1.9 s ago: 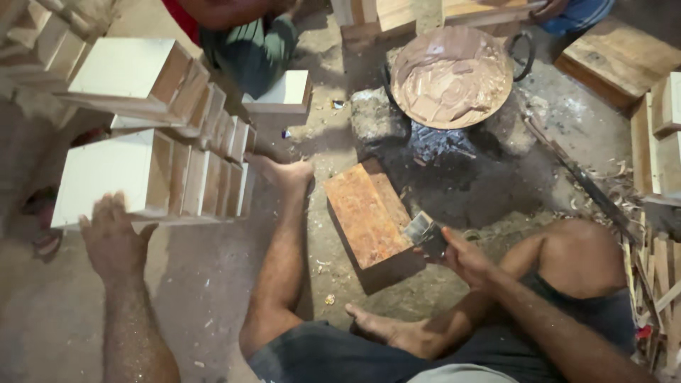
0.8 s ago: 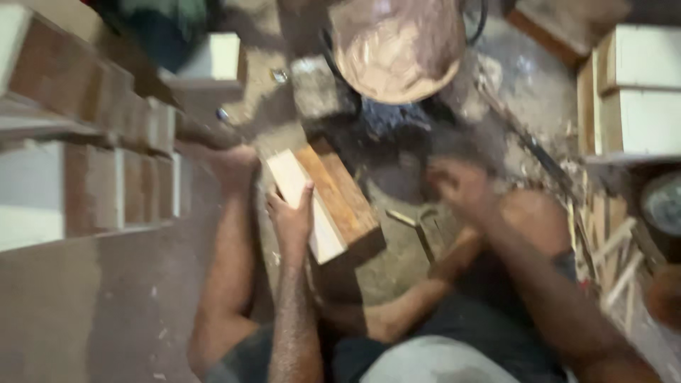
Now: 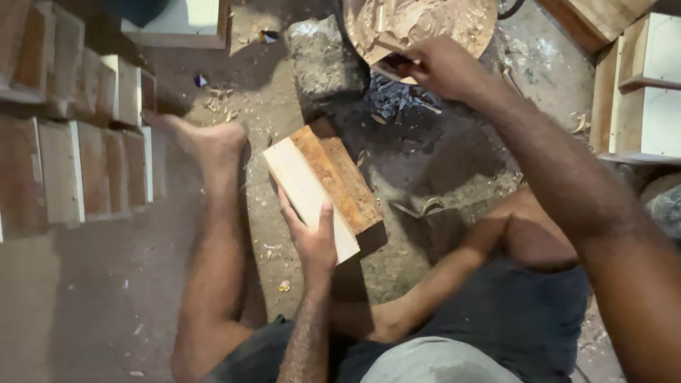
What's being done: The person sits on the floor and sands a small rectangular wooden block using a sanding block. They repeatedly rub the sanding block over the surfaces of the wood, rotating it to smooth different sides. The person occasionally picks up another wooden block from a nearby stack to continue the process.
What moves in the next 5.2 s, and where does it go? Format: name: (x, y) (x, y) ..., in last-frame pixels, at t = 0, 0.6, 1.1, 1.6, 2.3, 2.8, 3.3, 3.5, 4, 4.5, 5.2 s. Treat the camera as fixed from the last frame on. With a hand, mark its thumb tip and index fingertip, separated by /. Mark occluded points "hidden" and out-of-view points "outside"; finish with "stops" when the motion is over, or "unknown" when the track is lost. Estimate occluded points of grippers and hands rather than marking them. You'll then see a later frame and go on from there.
wooden box with white panel: (313, 198) (313, 195) (315, 186) (315, 179) (319, 195) (325, 181) (285, 192) (294, 187) (303, 180) (297, 163) (301, 177)
flat metal putty scraper: (394, 64) (300, 141) (375, 251) (408, 198) (303, 131) (387, 218) (386, 55) (390, 64) (315, 149) (323, 167) (402, 196)
left hand: (326, 205)/(282, 189) (300, 203)/(287, 183) (295, 187)/(276, 168) (330, 198)/(298, 176) (285, 186)/(295, 181) (329, 128)/(292, 112) (331, 225)/(295, 224) (345, 232)/(306, 224) (314, 214)/(286, 186) (310, 203)/(282, 179) (322, 178)/(282, 161)
right hand: (403, 73)/(399, 65) (322, 158)/(297, 145) (378, 266)/(358, 246) (414, 203)/(401, 183) (322, 149)/(310, 130) (394, 240)/(381, 222) (386, 65)/(391, 54) (398, 68)/(398, 63) (337, 167)/(307, 149) (328, 207)/(311, 188) (419, 199)/(400, 186)

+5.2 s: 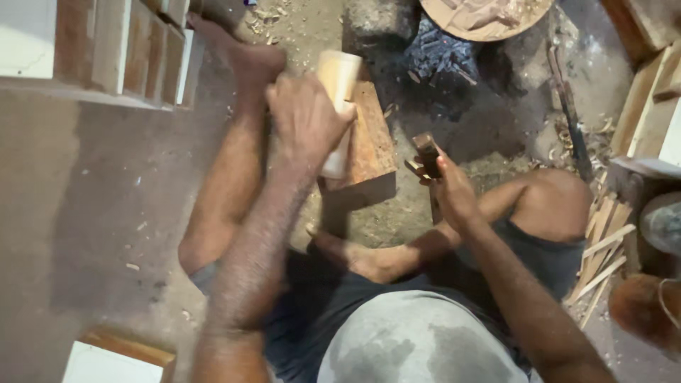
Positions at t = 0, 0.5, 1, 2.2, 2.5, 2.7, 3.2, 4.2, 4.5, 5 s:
wooden box with white panel: (335, 106) (349, 120) (349, 115) (339, 115) (332, 110) (329, 114) (338, 120) (342, 118) (338, 114) (337, 130)
flat metal putty scraper: (428, 154) (373, 89) (372, 109) (425, 160) (431, 166) (425, 144) (355, 81) (380, 82) (370, 179) (458, 28)
left hand: (356, 112)/(321, 86) (343, 141)/(325, 117) (345, 135)/(328, 111) (363, 167)/(320, 134) (346, 137)/(312, 129) (345, 116)/(303, 108) (316, 114)/(318, 109) (317, 107)/(320, 103) (316, 97)/(313, 88) (337, 140)/(331, 120)
right hand: (445, 159)/(428, 145) (389, 127)/(379, 94) (375, 144)/(361, 120) (431, 167)/(424, 148) (445, 171)/(435, 150) (447, 150)/(423, 138) (366, 109)/(357, 78) (374, 110)/(360, 96) (375, 205)/(361, 186) (475, 42)/(473, 23)

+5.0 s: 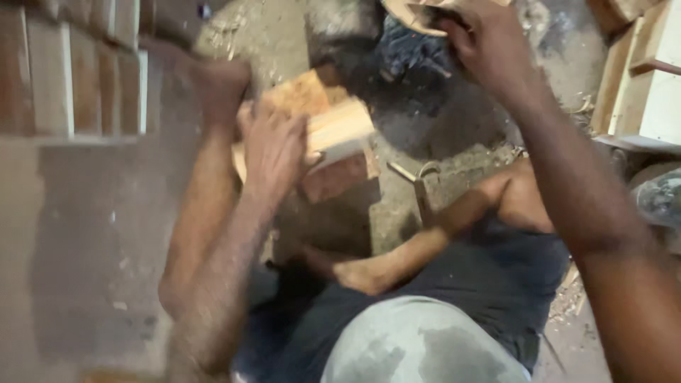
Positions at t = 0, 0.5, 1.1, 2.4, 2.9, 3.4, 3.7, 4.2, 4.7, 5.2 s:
wooden box with white panel: (314, 136) (298, 140) (314, 128) (311, 126) (283, 111) (301, 124) (315, 122) (321, 113) (322, 114) (305, 130)
flat metal putty scraper: (428, 17) (409, 4) (315, 29) (363, 196) (445, 57) outside (407, 41) (336, 22) (391, 181) (403, 151)
left hand: (316, 147)/(306, 128) (308, 133)/(273, 127) (293, 132)/(292, 124) (269, 144)/(257, 132) (289, 119)/(216, 90) (339, 173)/(301, 150) (312, 153)/(291, 120) (315, 148)/(299, 123) (302, 133)/(275, 101) (329, 125)/(299, 104)
right hand: (447, 31)/(443, 11) (422, 14)/(425, 3) (324, 61)/(310, 39) (364, 203)/(351, 188) (459, 61)/(468, 62) outside (424, 38)/(416, 34) (338, 56)/(324, 33) (395, 200)/(384, 179) (418, 164)/(417, 155)

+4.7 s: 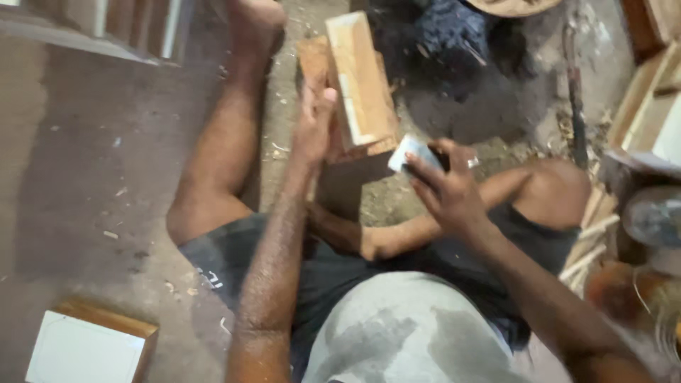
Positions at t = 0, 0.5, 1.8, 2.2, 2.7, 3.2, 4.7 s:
wooden box with white panel: (358, 81) (340, 93) (362, 94) (361, 83) (354, 72) (334, 128) (355, 107)
flat metal putty scraper: (415, 157) (427, 134) (409, 154) (409, 19) hidden hidden (379, 127)
left hand: (338, 94)/(316, 57) (366, 90)/(340, 64) (349, 97)/(337, 74) (348, 88)/(333, 68) (361, 143)/(321, 96) (296, 116)/(295, 108) (314, 100)/(315, 94)
right hand: (414, 177)/(409, 153) (439, 149)/(438, 140) (405, 174)/(393, 149) (404, 68)/(395, 49) (454, 120)/(452, 100) unknown

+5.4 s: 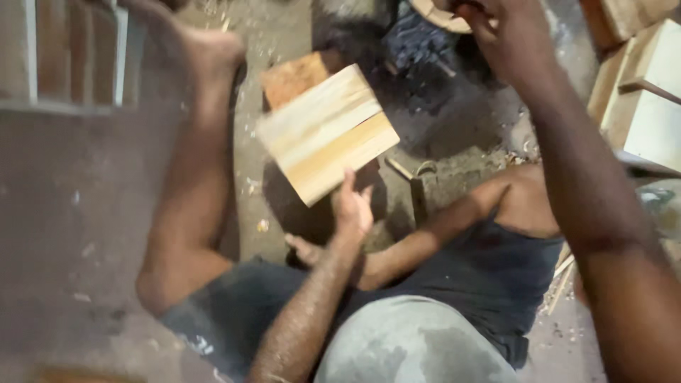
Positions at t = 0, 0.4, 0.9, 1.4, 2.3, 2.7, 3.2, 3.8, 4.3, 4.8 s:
wooden box with white panel: (329, 133) (347, 151) (338, 139) (338, 139) (338, 139) (338, 139) (338, 139) (350, 133) (347, 128) (345, 136)
flat metal putty scraper: (416, 63) (440, 13) (384, 109) (370, 127) (379, 139) (343, 180) (383, 171) outside (407, 87) (406, 118)
left hand: (348, 173)/(347, 168) (327, 195)/(326, 184) (273, 142)/(266, 132) (269, 138)/(260, 128) (272, 138)/(263, 128) (276, 145)/(264, 136) (284, 143)/(274, 132) (301, 147)/(296, 135) (299, 146)/(297, 138) (285, 135)/(278, 125)
right hand: (470, 17)/(466, 10) (447, 18)/(445, 5) (394, 129)/(384, 110) (383, 148)/(369, 138) (371, 152)/(367, 140) (361, 211)/(347, 195) (380, 183)/(370, 166) outside (419, 94)/(408, 90) (403, 133)/(393, 120)

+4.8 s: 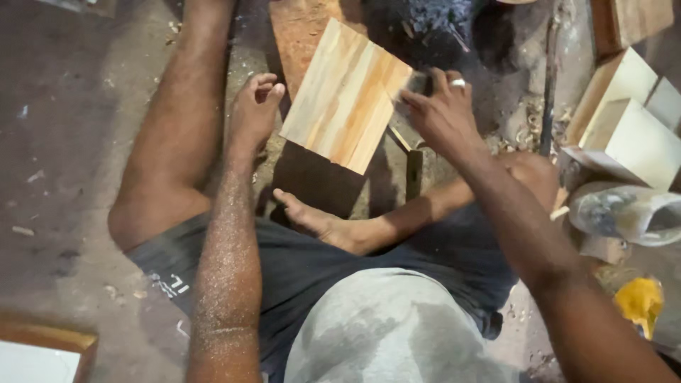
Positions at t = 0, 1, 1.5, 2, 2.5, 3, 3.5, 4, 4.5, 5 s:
wooden box with white panel: (346, 96) (346, 96) (336, 87) (346, 85) (334, 82) (341, 55) outside outside outside outside
flat metal putty scraper: (415, 89) (365, 146) (414, 65) (480, 17) (407, 86) (347, 85) (410, 76) (391, 88) (385, 110) (378, 115)
left hand: (281, 85)/(273, 73) (283, 93)/(272, 81) (282, 91)/(280, 82) (287, 83)/(282, 74) (286, 77)/(277, 55) (250, 99)/(255, 65) (4, 311)/outside (41, 378)/outside outside outside
right hand: (410, 105)/(401, 89) (377, 163)/(369, 146) (422, 91)/(412, 70) (477, 49)/(486, 20) (428, 85)/(413, 94) (376, 83)/(351, 78) (431, 78)/(403, 78) (413, 84)/(382, 98) (406, 106)/(380, 109) (400, 110)/(381, 112)

